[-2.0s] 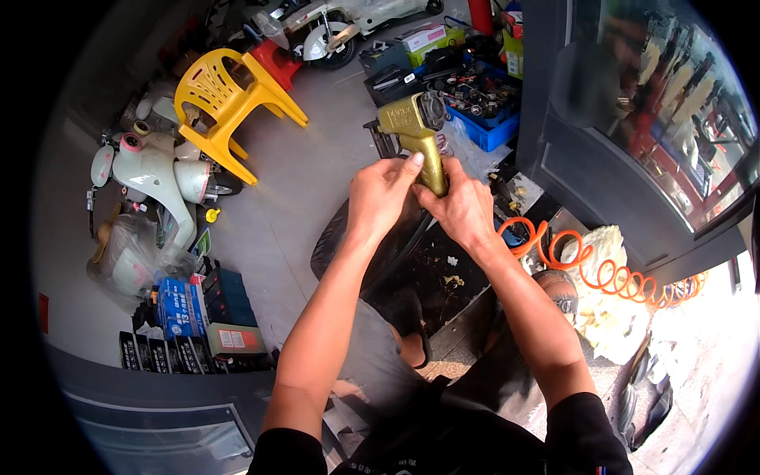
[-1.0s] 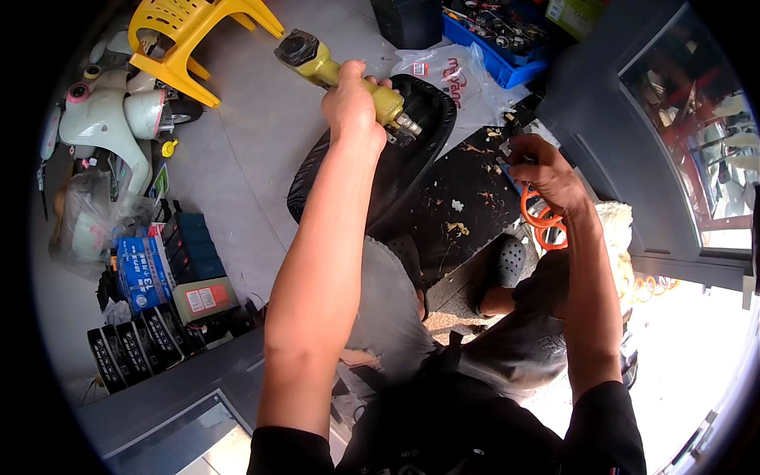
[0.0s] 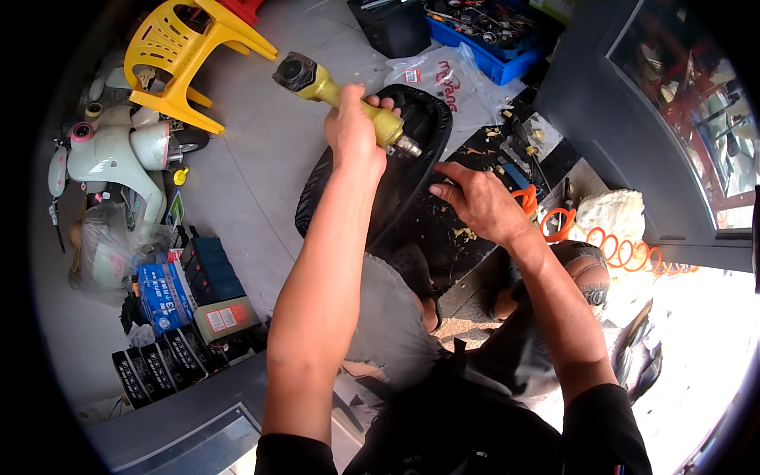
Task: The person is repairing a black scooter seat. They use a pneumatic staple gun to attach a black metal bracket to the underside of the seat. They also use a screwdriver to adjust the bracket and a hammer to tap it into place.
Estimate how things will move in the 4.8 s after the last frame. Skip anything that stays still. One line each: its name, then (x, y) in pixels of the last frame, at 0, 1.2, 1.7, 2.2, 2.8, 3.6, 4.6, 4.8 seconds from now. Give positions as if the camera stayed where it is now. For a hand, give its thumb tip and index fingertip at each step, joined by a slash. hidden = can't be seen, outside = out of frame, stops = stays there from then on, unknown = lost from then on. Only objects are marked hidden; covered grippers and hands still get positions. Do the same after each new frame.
gold pneumatic staple gun: (332, 94) (407, 71) (478, 114) (426, 197) (416, 198) (413, 187) (415, 196) (414, 195)
orange coiled air hose: (563, 223) (576, 205) (516, 221) (472, 241) (460, 243) (458, 239) (466, 238) (464, 239)
black scooter seat: (380, 166) (380, 166) (380, 166) (374, 181) (374, 191) (376, 193) (381, 192) (383, 190)
left hand: (359, 85)/(363, 94) (438, 77)/(435, 85) (492, 132)/(468, 148) (414, 225)/(399, 203) (413, 225)/(402, 209) (417, 223)/(403, 207) (418, 197)/(414, 195) (418, 198)/(414, 195)
right hand: (435, 189)/(446, 172) (435, 154)/(457, 91) (471, 133)/(467, 117) (418, 212)/(429, 204) (410, 212)/(419, 201) (410, 203)/(419, 196) (409, 211)/(420, 197) (409, 209)/(421, 196)

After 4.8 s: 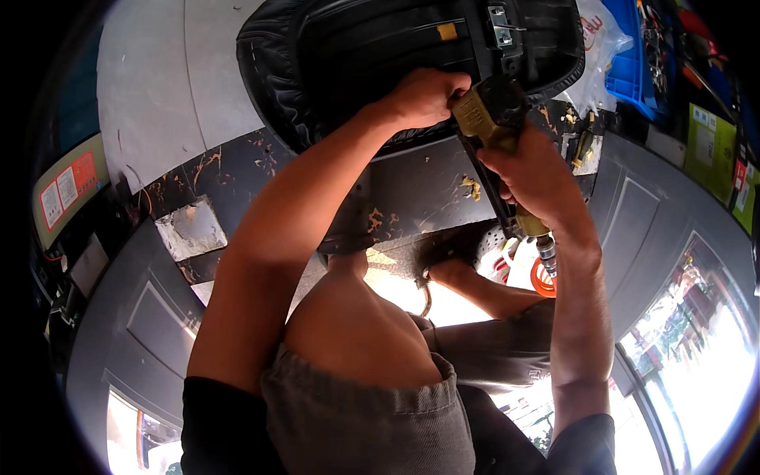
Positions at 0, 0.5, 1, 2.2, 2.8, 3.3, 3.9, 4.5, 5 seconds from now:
right hand: (485, 154)/(497, 138) (479, 151)/(492, 138) (477, 152)/(487, 148) (473, 154)/(489, 152) (485, 157)/(497, 149) (480, 149)/(491, 136) (492, 150)/(501, 137) (493, 149)/(502, 133) (487, 148)/(496, 141)

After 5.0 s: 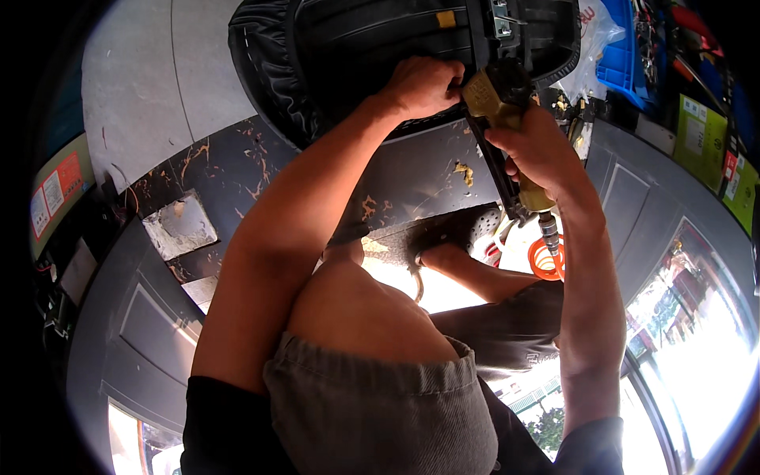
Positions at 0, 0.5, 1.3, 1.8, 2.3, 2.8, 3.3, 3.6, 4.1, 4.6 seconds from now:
gold pneumatic staple gun: (505, 116) (501, 115) (514, 117) (512, 119) (508, 113) (538, 121) (558, 165) (608, 218) (653, 218) (673, 250)
orange coiled air hose: (546, 260) (548, 254) (552, 253) (552, 255) (551, 254) (565, 252) (545, 251) (547, 289) (570, 300) (590, 315)
black scooter seat: (406, 43) (410, 42) (409, 42) (408, 42) (408, 44) (413, 37) (417, 30) (475, 26) (602, 139) (602, 139)
left hand: (459, 95)/(453, 84) (460, 94)/(454, 84) (462, 95)/(454, 86) (461, 94)/(454, 87) (461, 94)/(456, 87) (467, 94)/(451, 85) (468, 92)/(445, 82) (487, 86)/(470, 76) (658, 195)/(674, 160) (686, 258)/(691, 205)
right hand: (487, 134)/(495, 127) (488, 132)/(497, 126) (495, 135)/(503, 126) (498, 135)/(504, 128) (492, 130)/(501, 124) (519, 136)/(526, 119) (542, 177)/(544, 163) (611, 230)/(601, 191) (662, 234)/(667, 198) (676, 259)/(689, 236)

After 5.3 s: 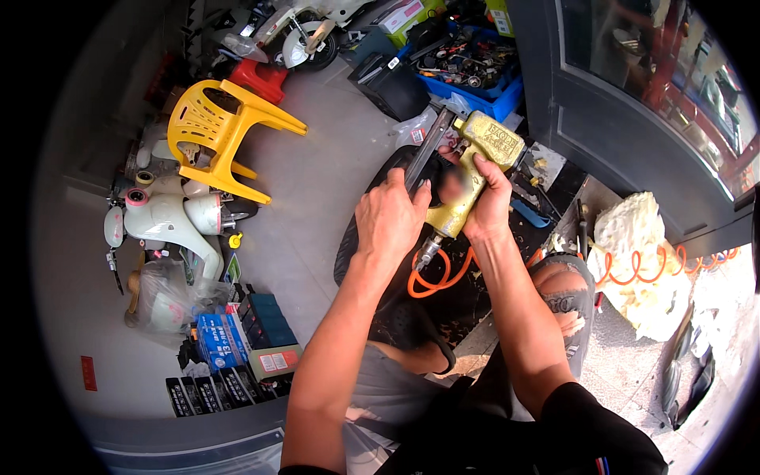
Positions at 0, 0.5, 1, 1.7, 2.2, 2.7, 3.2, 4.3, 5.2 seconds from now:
gold pneumatic staple gun: (473, 163) (473, 160) (465, 167) (464, 173) (465, 173) (467, 175) (462, 179) (483, 231) (491, 226)
orange coiled air hose: (475, 264) (527, 258) (533, 257) (525, 264) (530, 258) (532, 262) (536, 261) (572, 287) (540, 283)
black and yellow screwdriver: (541, 188) (541, 188) (541, 188) (541, 188) (541, 188) (541, 188) (541, 188) (541, 188) (528, 137)
left hand: (425, 185)/(401, 184) (429, 188)/(405, 168) (419, 194)/(391, 201) (397, 136)/(388, 129) (428, 130)/(425, 122) (427, 137)/(434, 125) (414, 136)/(421, 125) (474, 226)/(474, 223) (493, 215)/(483, 209)
right hand: (479, 157)/(450, 146) (475, 154)/(448, 153) (471, 157)/(448, 157) (490, 159)/(445, 152) (486, 162)/(442, 157) (488, 166)/(449, 164) (479, 167)/(438, 167) (494, 220)/(496, 232) (504, 165)/(506, 166)

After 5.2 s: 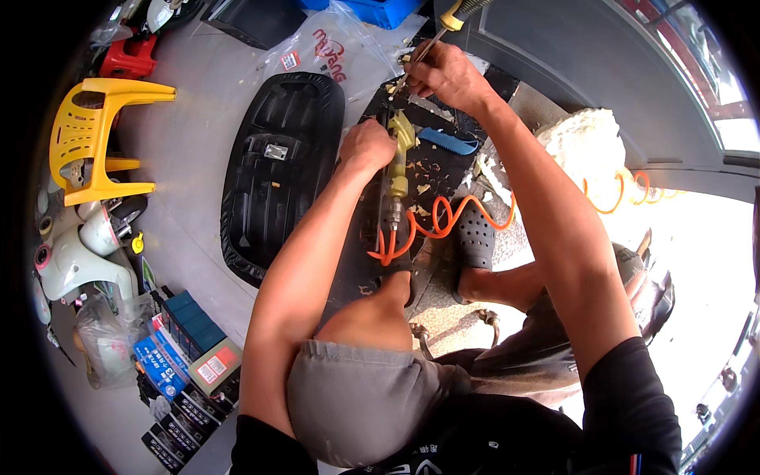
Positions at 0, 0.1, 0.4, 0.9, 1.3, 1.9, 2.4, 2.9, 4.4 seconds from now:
gold pneumatic staple gun: (397, 154) (397, 164) (398, 185) (394, 182) (403, 169) stops
black and yellow screwdriver: (445, 28) (419, 29) (402, 54) (380, 70) (378, 76) (378, 85) (372, 91) (385, 89) (384, 93)
black-handled pliers: (519, 141) (519, 141) (519, 141) (519, 141) (519, 141) (519, 141) (516, 141) (533, 90) (335, 52)
left hand: (398, 139)/(382, 132) (398, 143)/(384, 136) (398, 159)/(396, 154) (402, 162)/(385, 151) (389, 87)/(377, 67) (388, 86)/(378, 75) (388, 91)/(379, 74) (398, 90)/(388, 77) (397, 94)/(389, 84)
right hand: (408, 68)/(411, 71) (396, 72)/(402, 70) (391, 95)/(399, 87) (376, 107)/(381, 98) (389, 112)/(385, 96) (394, 120)/(393, 105) (517, 159)/(527, 155) (533, 105)/(525, 94) (462, 67)/(378, 10)

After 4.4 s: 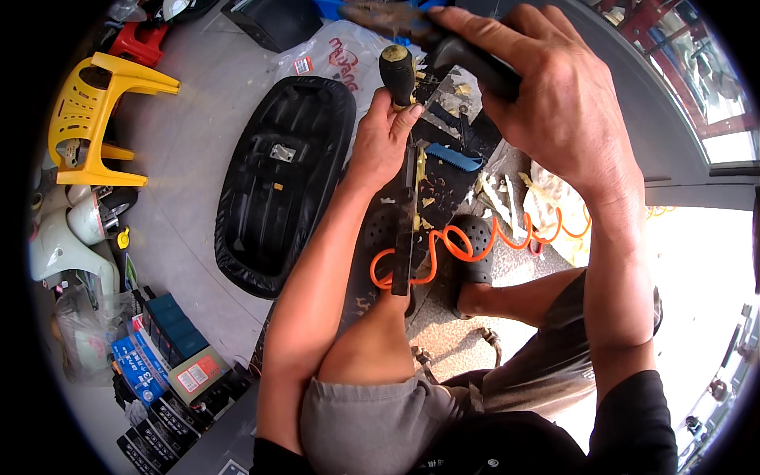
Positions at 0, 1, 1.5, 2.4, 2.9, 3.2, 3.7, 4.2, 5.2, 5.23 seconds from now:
gold pneumatic staple gun: (412, 180) (412, 180) (412, 180) (412, 180) (412, 180) (412, 180) (413, 182) (418, 185) (351, 217) (348, 227)
orange coiled air hose: (487, 241) (487, 241) (487, 241) (487, 241) (487, 241) (487, 241) (487, 241) (519, 237) (494, 331) (488, 333)
black and yellow screwdriver: (404, 104) (396, 107) (402, 108) (394, 83) (353, 96) (325, 106) (379, 154) hidden hidden hidden
black-handled pliers: (442, 38) (510, 44) (424, 34) (525, 162) (508, 197) (508, 197) (508, 197) (508, 197) hidden hidden
left hand: (417, 106)/(408, 97) (413, 107)/(404, 104) (417, 108)/(409, 103) (397, 78)/(400, 70) (346, 82)/(359, 89) (330, 95)/(329, 102) (401, 192)/(375, 152) (412, 162)/(400, 122) (295, 72)/(317, 79) (292, 76)/(311, 85)
right hand: (494, 81)/(432, 21) (523, 85)/(513, 14) (472, 63)/outside (518, 175)/(534, 146) (449, 147)/(444, 141) (478, 183)/(486, 168) (414, 189)/(404, 195) (418, 187)/(413, 184) (328, 241)/(279, 203) (322, 247)/(275, 212)

